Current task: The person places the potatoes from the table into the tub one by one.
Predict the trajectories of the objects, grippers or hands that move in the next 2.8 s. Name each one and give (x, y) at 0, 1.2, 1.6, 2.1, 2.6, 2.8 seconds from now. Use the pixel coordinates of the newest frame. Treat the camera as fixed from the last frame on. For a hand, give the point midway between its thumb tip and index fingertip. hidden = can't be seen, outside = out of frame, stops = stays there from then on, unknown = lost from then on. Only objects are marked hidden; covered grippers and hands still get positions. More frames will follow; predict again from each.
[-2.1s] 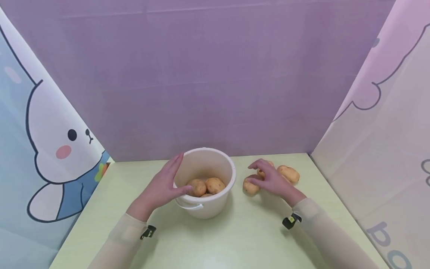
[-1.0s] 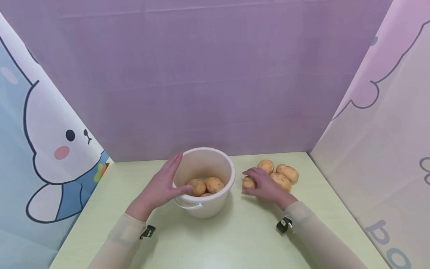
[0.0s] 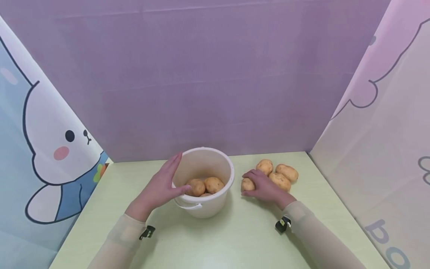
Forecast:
yellow-brown potato: (249, 185) (249, 176) (252, 170) (251, 164) (243, 161) (238, 162)
right hand: (241, 186) (240, 179) (242, 173) (242, 167) (233, 165) (229, 166)

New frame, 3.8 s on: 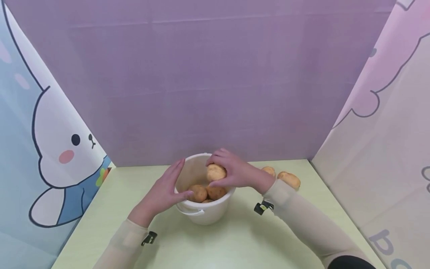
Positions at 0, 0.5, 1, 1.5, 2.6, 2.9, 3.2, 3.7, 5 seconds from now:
yellow-brown potato: (216, 173) (209, 177) (208, 180) (196, 197) stops
right hand: (206, 178) (201, 183) (200, 186) (200, 186) (228, 171) (244, 173) (259, 177) (270, 181) (273, 189)

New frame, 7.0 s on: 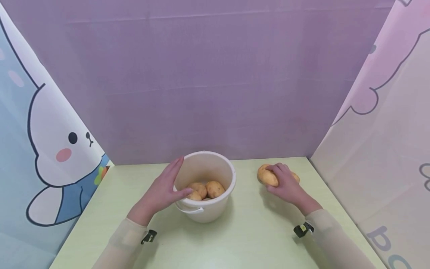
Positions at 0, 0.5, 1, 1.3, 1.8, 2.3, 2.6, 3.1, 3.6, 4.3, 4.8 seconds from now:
yellow-brown potato: (269, 178) (267, 175) (261, 171) (259, 168) (251, 162) (242, 158) (236, 156) (227, 156) (217, 156) (206, 159) (201, 163)
right hand: (265, 178) (261, 176) (256, 171) (254, 168) (245, 163) (236, 159) (230, 158) (220, 157) (210, 157) (200, 161) (196, 164)

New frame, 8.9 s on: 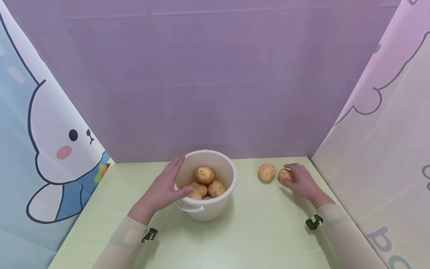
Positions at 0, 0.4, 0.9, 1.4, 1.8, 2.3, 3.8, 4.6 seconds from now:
oblong yellow-brown potato: (286, 176) (286, 177) (286, 176) (286, 174) (283, 172) (275, 169) (253, 158) (238, 156)
right hand: (282, 174) (282, 176) (282, 176) (281, 175) (277, 171) (269, 168) (245, 160) (230, 159)

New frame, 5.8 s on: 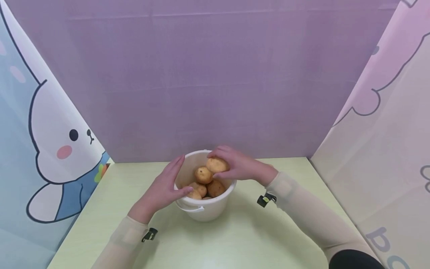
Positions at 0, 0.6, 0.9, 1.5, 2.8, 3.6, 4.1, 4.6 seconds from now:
oblong yellow-brown potato: (217, 164) (213, 167) (213, 168) (213, 189) stops
right hand: (209, 168) (206, 170) (207, 171) (207, 172) (237, 162) (258, 163) (262, 166) (262, 169)

